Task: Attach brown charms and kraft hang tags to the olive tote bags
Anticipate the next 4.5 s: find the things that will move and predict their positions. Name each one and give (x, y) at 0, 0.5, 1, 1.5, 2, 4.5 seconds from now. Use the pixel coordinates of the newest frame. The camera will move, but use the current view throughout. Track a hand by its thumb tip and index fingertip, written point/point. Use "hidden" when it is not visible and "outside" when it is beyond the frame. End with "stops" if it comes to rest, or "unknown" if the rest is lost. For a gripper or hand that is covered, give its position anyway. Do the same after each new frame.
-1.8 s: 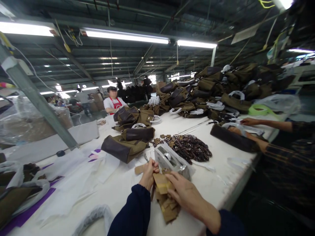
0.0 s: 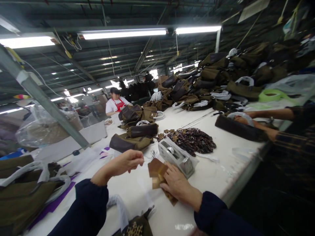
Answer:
left hand: (145, 162)/(142, 166) (155, 157)/(156, 157) (148, 169)/(149, 160) (147, 186)/(145, 186) (145, 162)/(146, 162) outside
right hand: (162, 186)/(160, 169) (186, 205)/(177, 190) (212, 171)/(209, 169) (216, 172)/(213, 171) (229, 177)/(224, 177) outside

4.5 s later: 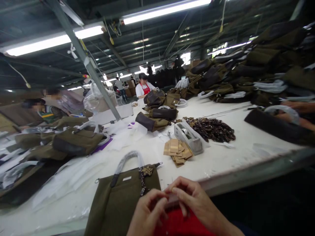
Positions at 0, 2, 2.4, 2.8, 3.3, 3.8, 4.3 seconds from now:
brown charm with patterned pendant: (146, 174) (142, 180) (143, 181) (144, 182) (140, 181) (138, 180) (138, 178)
left hand: (168, 197)/(170, 201) (86, 179)/(112, 156) (78, 190)/(113, 157) (76, 188)/(107, 157) (98, 177)/(108, 171) (84, 186)/(107, 159) (131, 171)/(133, 171)
right hand: (171, 189)/(169, 194) (145, 178)/(148, 180) (144, 177)/(147, 180) (145, 176)/(146, 180) (147, 174)/(148, 177) (150, 169)/(151, 172) (146, 171)/(146, 175)

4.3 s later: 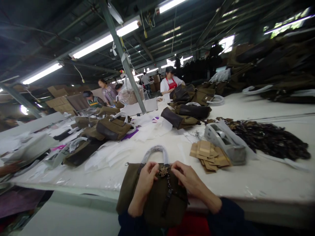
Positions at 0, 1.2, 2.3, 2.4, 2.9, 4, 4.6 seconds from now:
olive tote bag with wrapped handles: (154, 198) (154, 198) (146, 199) (147, 197) (149, 196) (150, 197) (152, 197)
brown charm with patterned pendant: (164, 174) (162, 183) (156, 179) (156, 178) (156, 178) (158, 178) (163, 187)
left hand: (158, 165)/(160, 166) (164, 188)/(166, 177) (162, 186)/(163, 171) (162, 183)/(162, 169) (161, 185)/(161, 172) (165, 179)/(160, 165) (164, 177)/(163, 176)
right hand: (173, 169)/(173, 173) (171, 182)/(174, 185) (167, 165)/(168, 166) (172, 165)/(171, 166) (165, 161)/(166, 162) (165, 170)/(165, 168) (164, 168)/(165, 169)

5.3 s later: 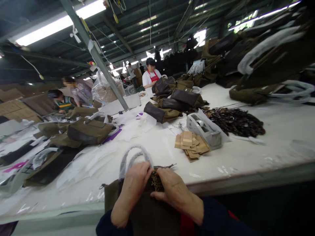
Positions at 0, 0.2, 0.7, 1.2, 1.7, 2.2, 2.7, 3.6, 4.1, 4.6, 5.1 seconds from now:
olive tote bag with wrapped handles: (145, 210) (144, 209) (146, 206) (142, 208) (141, 204) (135, 171) (138, 171) (137, 178) (140, 177) (138, 178) (138, 178)
brown charm with patterned pendant: (156, 181) (156, 180) (155, 181) (156, 186) (154, 185) (145, 164) (152, 169) (153, 166) (154, 165) (153, 170) (151, 170)
left hand: (151, 169)/(150, 173) (151, 173)/(150, 173) (154, 175)/(152, 174) (156, 175)/(153, 174) (155, 179)/(153, 177) (147, 164)/(149, 160) (155, 170)/(156, 167) (157, 167)/(154, 163) (157, 161)/(154, 162) (156, 164)/(155, 165) (154, 162)/(156, 165)
right hand: (153, 195)/(156, 176) (153, 192)/(156, 179) (165, 182)/(164, 182) (162, 190)/(161, 191) (141, 156)/(145, 152) (162, 130)/(161, 136) (169, 160)/(169, 156) (162, 162)/(161, 161) (158, 161)/(158, 163) (165, 168)/(163, 169) (168, 172)/(167, 175)

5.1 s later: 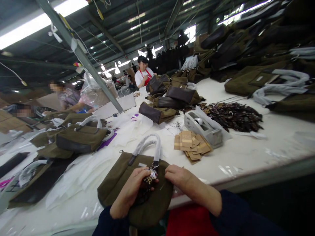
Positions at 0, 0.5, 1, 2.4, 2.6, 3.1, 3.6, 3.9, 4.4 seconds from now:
brown charm with patterned pendant: (150, 180) (152, 178) (153, 179) (161, 174) (161, 173) (154, 169) (153, 169) (153, 172) (153, 174)
left hand: (153, 170)/(155, 173) (157, 175)/(157, 177) (159, 175)/(157, 179) (154, 165)/(153, 165) (156, 168)/(154, 165) (156, 168)/(152, 169) (155, 168)/(152, 169) (155, 167)/(154, 170) (154, 167)/(156, 169)
right hand: (168, 178)/(167, 182) (166, 174)/(166, 176) (165, 173)/(165, 175) (158, 167)/(157, 168) (160, 166)/(160, 168) (159, 166)/(161, 168) (159, 166)/(160, 168) (158, 166)/(158, 167) (161, 166)/(158, 166)

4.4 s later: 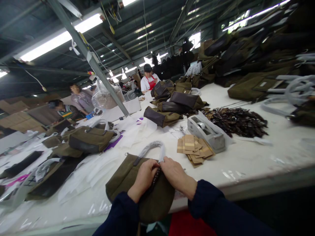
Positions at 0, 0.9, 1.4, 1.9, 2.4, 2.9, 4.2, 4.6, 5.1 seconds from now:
olive tote bag with wrapped handles: (141, 188) (141, 189) (139, 190) (139, 191) (139, 186) (140, 187) (115, 191) stops
brown charm with patterned pendant: (157, 175) (154, 182) (155, 183) (154, 180) (155, 176) (155, 177) (166, 168) stops
left hand: (157, 168)/(159, 170) (156, 167)/(159, 164) (159, 168)/(161, 169) (159, 161)/(162, 161) (160, 162)/(160, 162) (154, 162)/(154, 162) (165, 163)/(164, 165) (166, 162)/(165, 166) (166, 164)/(166, 167)
right hand: (164, 168)/(161, 167) (162, 167)/(165, 170) (163, 171)/(166, 173) (164, 165)/(166, 168) (164, 164)/(164, 165) (165, 161)/(165, 162) unknown

